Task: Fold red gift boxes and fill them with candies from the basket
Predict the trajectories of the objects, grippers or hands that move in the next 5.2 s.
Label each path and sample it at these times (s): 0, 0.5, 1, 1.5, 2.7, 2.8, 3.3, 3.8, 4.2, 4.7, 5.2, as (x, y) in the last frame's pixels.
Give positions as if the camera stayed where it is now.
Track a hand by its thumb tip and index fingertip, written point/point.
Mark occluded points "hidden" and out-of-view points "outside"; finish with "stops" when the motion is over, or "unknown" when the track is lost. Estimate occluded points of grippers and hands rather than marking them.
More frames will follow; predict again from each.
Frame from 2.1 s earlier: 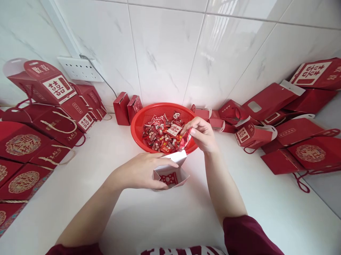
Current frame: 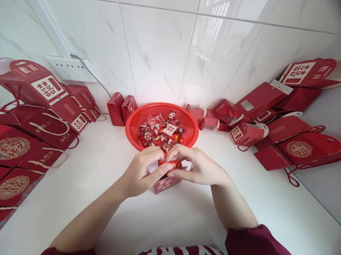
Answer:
orange-red candy with gold lettering: (170, 165) (167, 162) (165, 168) (167, 163) (170, 173) (170, 175) (172, 179) (168, 169) (167, 166) (166, 171) (167, 171)
left hand: (169, 163)/(163, 169) (169, 166)/(157, 174) (168, 172)/(156, 183) (168, 166)/(157, 173) (167, 177)/(163, 193) (169, 178)/(165, 193) (170, 184)/(165, 195) (162, 164)/(161, 180) (166, 177)/(166, 162) (163, 175)/(164, 167) (165, 175)/(165, 171)
right hand: (172, 176)/(172, 165) (170, 168)/(179, 178) (168, 173)/(177, 180) (173, 165)/(181, 174) (167, 186)/(167, 169) (168, 186)/(168, 172) (170, 188)/(171, 182) (172, 173)/(170, 162) (171, 174)/(172, 161) (169, 179)/(171, 170) (171, 176)/(170, 174)

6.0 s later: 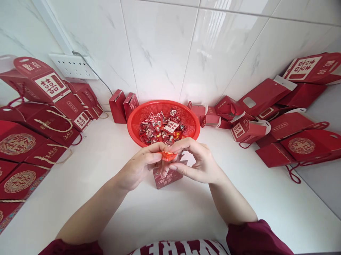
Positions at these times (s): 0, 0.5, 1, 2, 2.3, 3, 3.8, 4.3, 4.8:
small red floral gift box: (168, 176) (168, 176) (168, 176) (168, 176) (168, 176) (168, 176) (179, 178) (170, 171) (153, 181)
orange-red candy with gold lettering: (169, 156) (169, 166) (170, 166) (165, 168) (164, 167) (172, 163) hidden hidden hidden
left hand: (164, 154)/(167, 160) (166, 166)/(170, 168) (167, 166)/(173, 164) (172, 172)/(170, 175) (171, 173)/(169, 173) (157, 152)/(161, 152) (170, 183)/(189, 172) (163, 164)/(168, 169) (146, 169)/(130, 180)
right hand: (171, 169)/(171, 154) (176, 172)/(172, 170) (179, 171)/(174, 172) (171, 183)/(170, 174) (170, 182)/(169, 172) (181, 161)/(176, 161) (191, 154)/(184, 154) (172, 171)/(176, 173) (164, 170)/(164, 174)

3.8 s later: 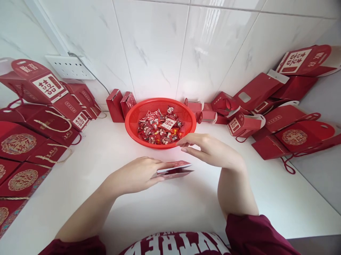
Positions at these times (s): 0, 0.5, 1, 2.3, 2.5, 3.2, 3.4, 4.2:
small red floral gift box: (174, 170) (165, 164) (149, 174) (129, 128) (133, 129) (138, 118) (140, 109) (143, 101)
red plastic candy basket: (160, 123) (160, 123) (160, 123) (170, 127) (171, 126) (176, 130) (175, 130) (172, 137)
left hand: (166, 176)/(183, 165) (159, 158)/(164, 163) (142, 164)/(127, 174) (126, 124)/(127, 134) (132, 118)/(133, 129) (136, 118)/(136, 128) (138, 114)/(137, 122) (140, 103)/(133, 104)
right hand: (184, 147)/(178, 148) (168, 165)/(172, 167) (160, 164)/(160, 168) (175, 153)/(187, 156) (176, 153)/(187, 155) (175, 158)/(189, 159) (175, 158)/(189, 159) (179, 170)/(174, 168)

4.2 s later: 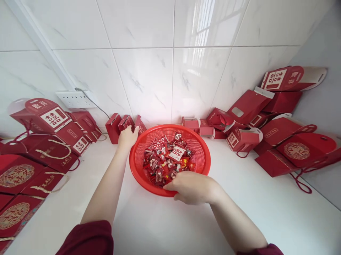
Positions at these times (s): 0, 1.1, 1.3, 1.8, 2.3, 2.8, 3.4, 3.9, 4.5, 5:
red plastic candy basket: (170, 159) (162, 149) (163, 149) (165, 150) (163, 157) (164, 152) stops
red gift box with white interior and cord handles: (191, 124) (189, 125) (189, 125) (192, 127) (179, 144) (172, 234) (167, 232) (173, 227) (173, 237) (174, 253)
left hand: (138, 126)/(132, 126) (145, 148)/(142, 147) (145, 148)/(143, 147) (149, 151)/(144, 148) (135, 148)/(137, 142) (163, 216)/(165, 205) (148, 219)/(158, 214) (160, 254)/(159, 223) (162, 242)/(166, 220) outside/(176, 219)
right hand: (177, 198)/(172, 196) (191, 132)/(191, 123) (190, 133)/(192, 122) (200, 125)/(199, 124) (221, 163)/(218, 158) (189, 213)/(186, 222) (190, 223)/(179, 225) (179, 220)/(185, 219) (176, 231)/(167, 203) (182, 214)/(168, 209)

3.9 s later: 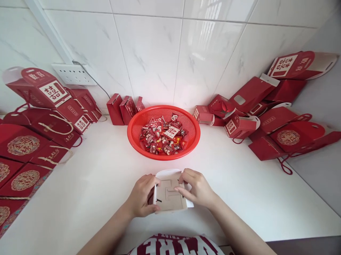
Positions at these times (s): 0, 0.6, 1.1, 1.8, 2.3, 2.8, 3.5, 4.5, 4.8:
red gift box with white interior and cord handles: (170, 192) (170, 197) (171, 208) (169, 178) (170, 173) (166, 173) (166, 173) (162, 176) (161, 176)
square red candy packet: hidden hidden hidden hidden hidden (168, 143) (168, 145) (167, 182) (167, 182)
left hand: (160, 209)/(158, 189) (161, 201)/(164, 186) (166, 248)/(174, 185) (166, 196)/(163, 162) (168, 193)/(164, 162) (166, 192)/(161, 160) (165, 194)/(161, 160) (162, 194)/(157, 160) (161, 195)/(156, 160)
right hand: (176, 187)/(181, 186) (173, 193)/(166, 174) (179, 181)/(167, 178) (186, 158)/(180, 153) (162, 157)/(162, 158) (166, 144)/(164, 146) (171, 149)/(158, 132) (145, 142)/(141, 134) (149, 136)/(144, 137)

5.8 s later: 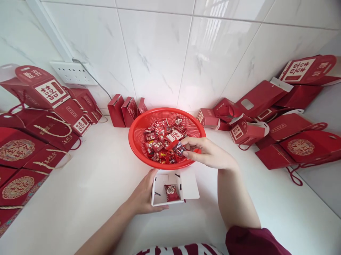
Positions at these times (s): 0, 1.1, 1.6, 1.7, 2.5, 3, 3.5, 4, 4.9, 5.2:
small bunch of dark red candies: (176, 147) (163, 184) stops
right hand: (184, 154)/(179, 152) (168, 152)/(167, 157) (167, 157)/(171, 162) stops

